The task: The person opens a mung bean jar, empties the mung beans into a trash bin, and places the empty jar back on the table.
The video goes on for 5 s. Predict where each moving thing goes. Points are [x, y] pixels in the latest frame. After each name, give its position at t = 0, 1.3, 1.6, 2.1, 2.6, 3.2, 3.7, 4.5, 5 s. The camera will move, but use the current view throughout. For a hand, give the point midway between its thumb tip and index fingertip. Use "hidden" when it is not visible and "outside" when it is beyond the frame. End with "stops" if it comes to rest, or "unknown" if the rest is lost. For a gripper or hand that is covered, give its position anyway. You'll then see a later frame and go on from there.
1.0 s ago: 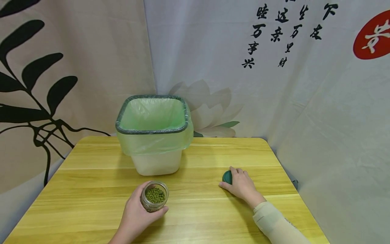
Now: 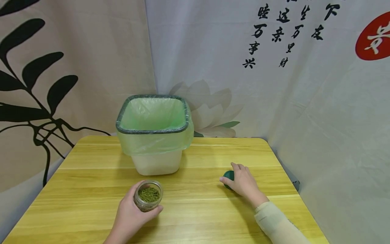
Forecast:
clear glass jar: [148, 195] [134, 196] [129, 195] [120, 193] [106, 180] [91, 142] [118, 107] [143, 97] [147, 98]
white trash bin with green liner: [155, 134] [155, 134] [155, 134] [157, 134] [166, 136] stops
green mung beans: [149, 195] [134, 195] [130, 194] [121, 192] [107, 179] [93, 142] [120, 109] [143, 103] [145, 104]
left hand: [152, 193] [138, 191] [134, 191] [124, 189] [110, 176] [95, 142] [122, 109] [142, 100] [145, 101]
right hand: [222, 170] [176, 129] [171, 132] [174, 134] [185, 136] [185, 138] [184, 141] stops

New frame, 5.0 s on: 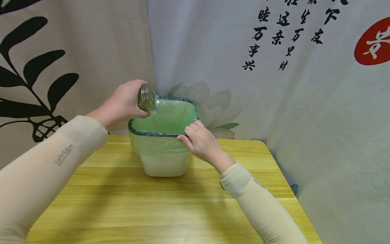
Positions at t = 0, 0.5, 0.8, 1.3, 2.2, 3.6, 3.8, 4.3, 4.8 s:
clear glass jar: [147, 98] [150, 98] [152, 99] [152, 99] [153, 99] [155, 100] stops
green mung beans: [144, 104] [149, 104] [151, 105] [153, 106] [151, 105] [152, 106] [152, 107] [153, 106] [157, 108]

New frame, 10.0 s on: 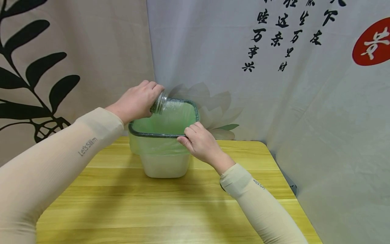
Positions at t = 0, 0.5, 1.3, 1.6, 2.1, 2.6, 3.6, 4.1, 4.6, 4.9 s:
green mung beans: [154, 109] [155, 109] [155, 109] [155, 109] [156, 109] [156, 109] [165, 114] [163, 113] hidden hidden

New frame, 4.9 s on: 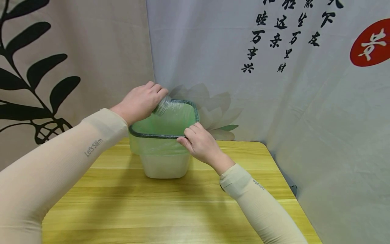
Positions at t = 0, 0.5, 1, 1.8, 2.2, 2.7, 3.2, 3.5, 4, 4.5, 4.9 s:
clear glass jar: [162, 104] [162, 106] [162, 106] [162, 106] [162, 107] hidden hidden hidden hidden [157, 109] [150, 106]
left hand: [155, 97] [155, 97] [155, 97] [155, 99] [155, 99] [159, 100] [160, 102] [159, 102] [157, 104] [152, 108] [147, 107]

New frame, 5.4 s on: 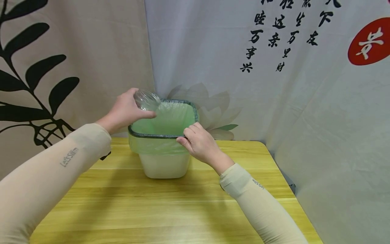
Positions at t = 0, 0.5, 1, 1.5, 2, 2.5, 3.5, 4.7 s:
clear glass jar: [147, 101] [136, 95] [123, 94] [115, 100] [108, 108] [101, 119] [103, 150] [110, 168]
left hand: [145, 102] [140, 98] [127, 94] [120, 100] [114, 107] [108, 118] [110, 148] [116, 164]
right hand: [181, 142] [180, 142] [180, 142] [181, 142] [181, 142] [181, 142] [180, 142] [193, 135]

